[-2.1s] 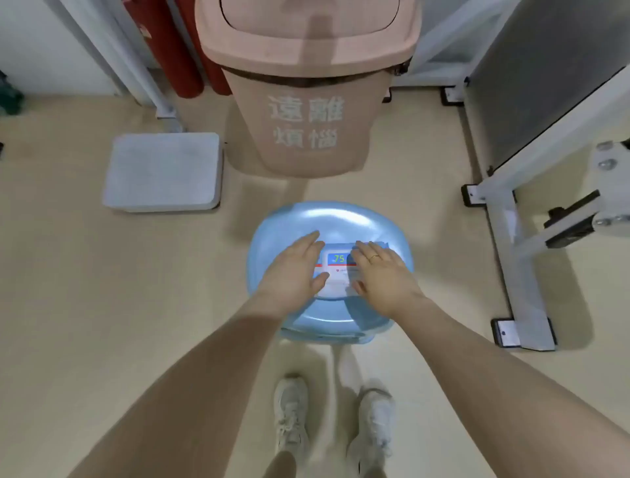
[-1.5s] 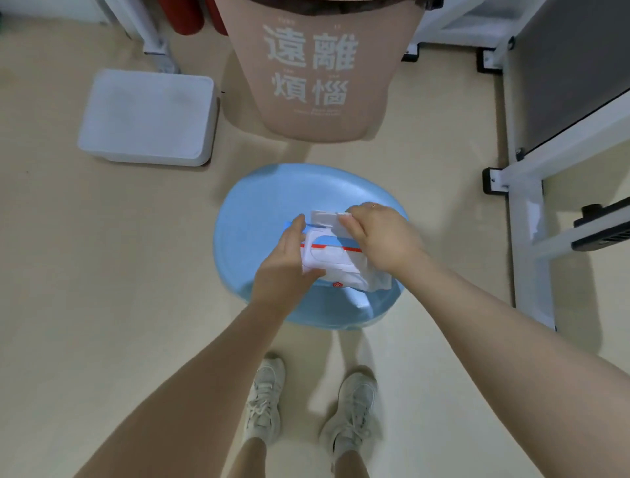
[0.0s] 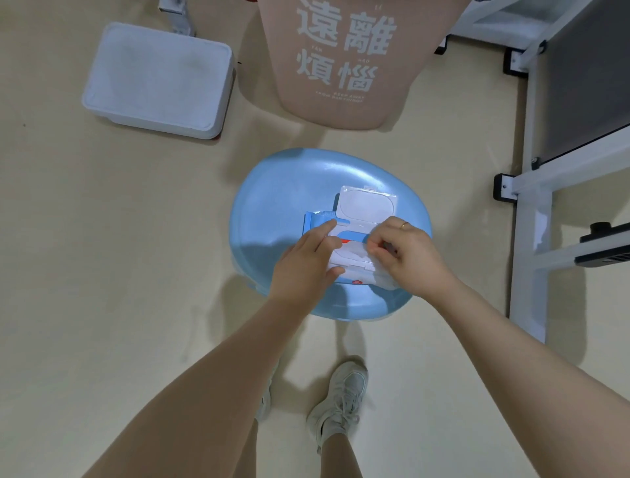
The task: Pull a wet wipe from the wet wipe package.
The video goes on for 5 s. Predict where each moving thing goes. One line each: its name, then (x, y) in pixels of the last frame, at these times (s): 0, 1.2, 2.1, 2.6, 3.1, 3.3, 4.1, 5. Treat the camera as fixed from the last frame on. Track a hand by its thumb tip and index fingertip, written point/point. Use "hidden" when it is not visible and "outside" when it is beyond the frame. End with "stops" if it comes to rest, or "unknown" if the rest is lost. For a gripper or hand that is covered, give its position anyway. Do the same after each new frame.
blue and white wet wipe package: (350, 250) (354, 253) (358, 251) (362, 252) (363, 251) (370, 250) (363, 250) (368, 260)
white wet wipe: hidden (368, 253) (398, 230) (497, 206) (473, 241) (481, 249) (369, 253) (450, 282)
left hand: (337, 262)/(337, 236) (340, 261)/(343, 233) (337, 267)/(343, 254) (350, 249)/(340, 224) (360, 228)/(330, 166) (358, 220)/(370, 188) (354, 212)/(352, 211) (366, 244)/(380, 229)
right hand: (378, 251)/(373, 254) (379, 248)/(380, 256) (430, 196)/(420, 210) (550, 186)/(553, 180) (539, 201)/(521, 196) (530, 207)/(516, 205) (382, 266)/(364, 241) (440, 240)/(430, 228)

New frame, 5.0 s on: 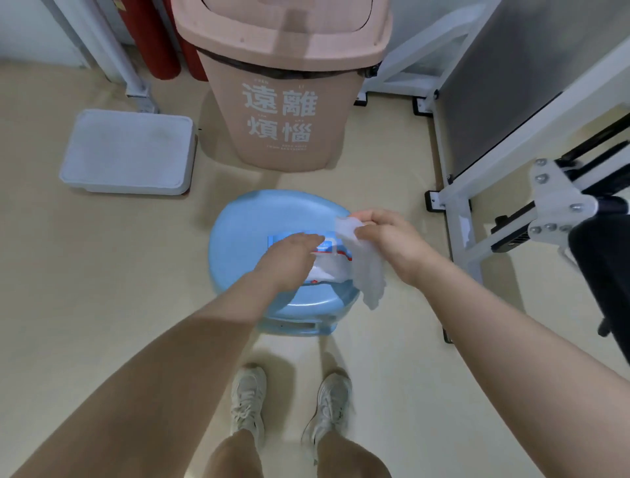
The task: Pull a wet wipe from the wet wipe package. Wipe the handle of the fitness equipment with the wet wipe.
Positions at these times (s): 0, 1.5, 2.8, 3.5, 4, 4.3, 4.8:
blue and white wet wipe package: (314, 258) hidden (311, 243) stops

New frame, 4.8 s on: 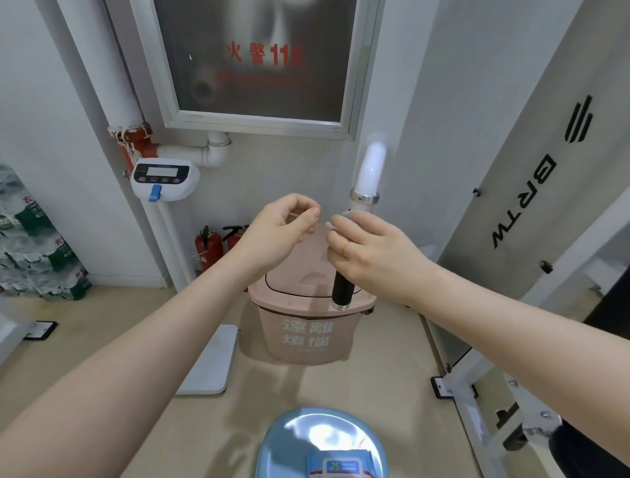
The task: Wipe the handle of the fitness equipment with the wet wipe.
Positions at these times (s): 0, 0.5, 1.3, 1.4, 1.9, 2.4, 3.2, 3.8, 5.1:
white wet wipe: (333, 225) (334, 256) (352, 280) (357, 247) (365, 236) (361, 226) (338, 293) (350, 258) (350, 237)
left hand: (317, 207)/(323, 210) (329, 195)/(342, 189) (348, 208)/(353, 197) (346, 207)/(351, 195) (354, 211)/(361, 198) (353, 213)/(364, 204) (354, 211)/(356, 209) (356, 212)/(357, 208) (317, 215)/(330, 221)
right hand: (349, 236)/(349, 248) (363, 272)/(344, 260) (352, 258)/(338, 280) (355, 240)/(338, 235) (361, 242)/(342, 212) (343, 222)/(355, 225) (321, 291)/(330, 284) (329, 256)/(341, 244) (373, 271)/(378, 260)

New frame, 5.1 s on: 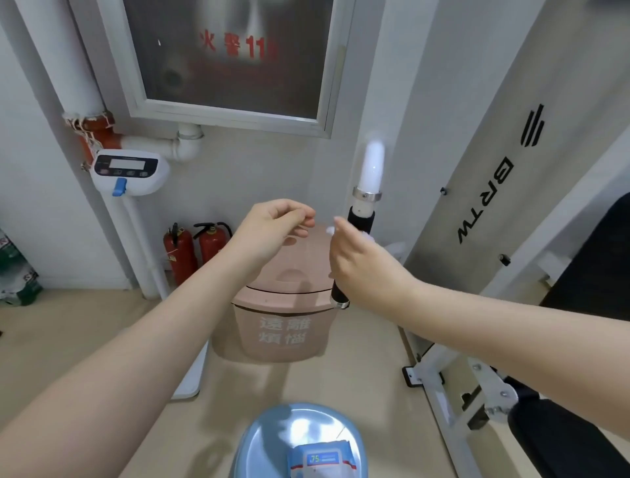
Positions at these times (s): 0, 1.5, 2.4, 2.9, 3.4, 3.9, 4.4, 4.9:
white wet wipe: (333, 232) (377, 228) (331, 180) (319, 162) (306, 170) (325, 157) (327, 163) (331, 152)
left hand: (302, 209)/(316, 215) (362, 193)/(369, 137) (339, 182)/(355, 108) (325, 178)/(346, 101) (330, 176)/(349, 100) (340, 180)/(356, 107) (329, 170)/(361, 105) (325, 174)/(351, 104)
right hand: (356, 264)/(360, 254) (374, 224)/(365, 218) (359, 191)/(329, 181) (341, 195)/(318, 164) (330, 187)/(307, 171) (344, 180)/(322, 160) (348, 192)/(324, 170) (347, 180)/(328, 155)

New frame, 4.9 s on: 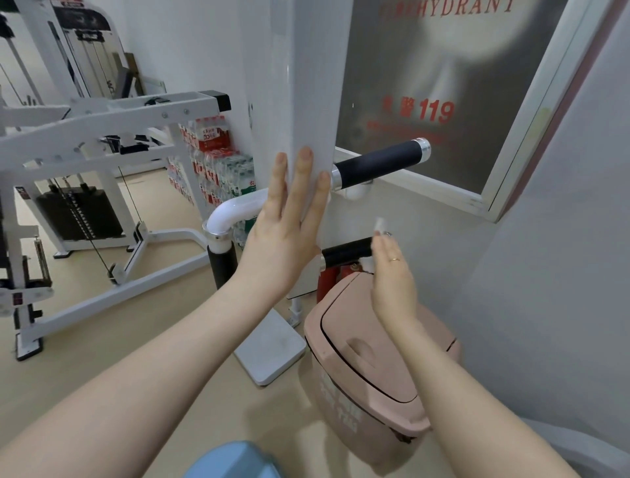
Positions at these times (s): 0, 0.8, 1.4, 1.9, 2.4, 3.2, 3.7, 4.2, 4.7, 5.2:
white wet wipe: (380, 226) (347, 265) (359, 250) (369, 237) (367, 214) (364, 162) (379, 147) (378, 143) (369, 146) (361, 149)
left hand: (298, 237)/(319, 169) (300, 235)/(320, 169) (303, 234)/(318, 171) (306, 240)/(321, 177) (306, 244)/(320, 176) (318, 221)/(325, 137) (317, 201)/(326, 127) (320, 198)/(324, 126) (318, 189)/(320, 128) (313, 191)/(318, 125)
right hand: (390, 266)/(376, 228) (347, 267)/(351, 266) (352, 267)/(329, 255) (395, 257)/(374, 236) (371, 263)/(355, 250) (399, 190)/(378, 161) (393, 186)/(376, 151) (416, 170)/(400, 145) (364, 179)/(336, 163) (388, 176)/(364, 150)

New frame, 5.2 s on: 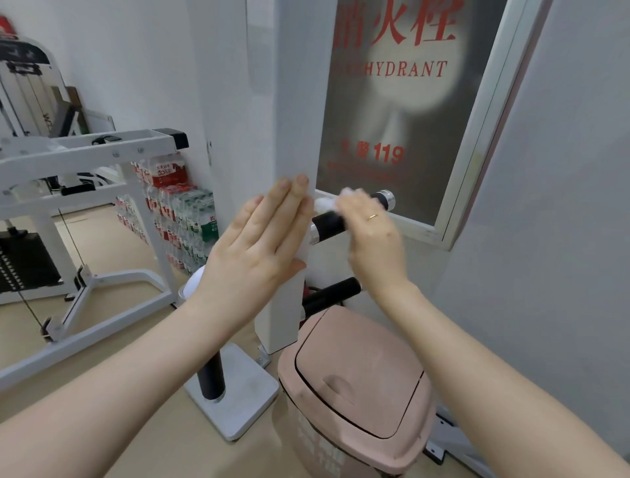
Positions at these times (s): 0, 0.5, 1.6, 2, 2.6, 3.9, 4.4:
white wet wipe: (333, 202) hidden (357, 236) (351, 239) (331, 252) (352, 208) (337, 216)
left hand: (292, 246)/(297, 189) (292, 250)/(296, 191) (293, 250)/(300, 196) (295, 252)/(301, 196) (298, 251)/(302, 193) (294, 261)/(301, 197) (296, 258)/(301, 200)
right hand: (360, 226)/(336, 203) (337, 222)/(313, 215) (353, 230)/(352, 222) (351, 237)/(352, 221) (320, 252)/(323, 239) (374, 200)/(348, 208) (355, 254)/(327, 224)

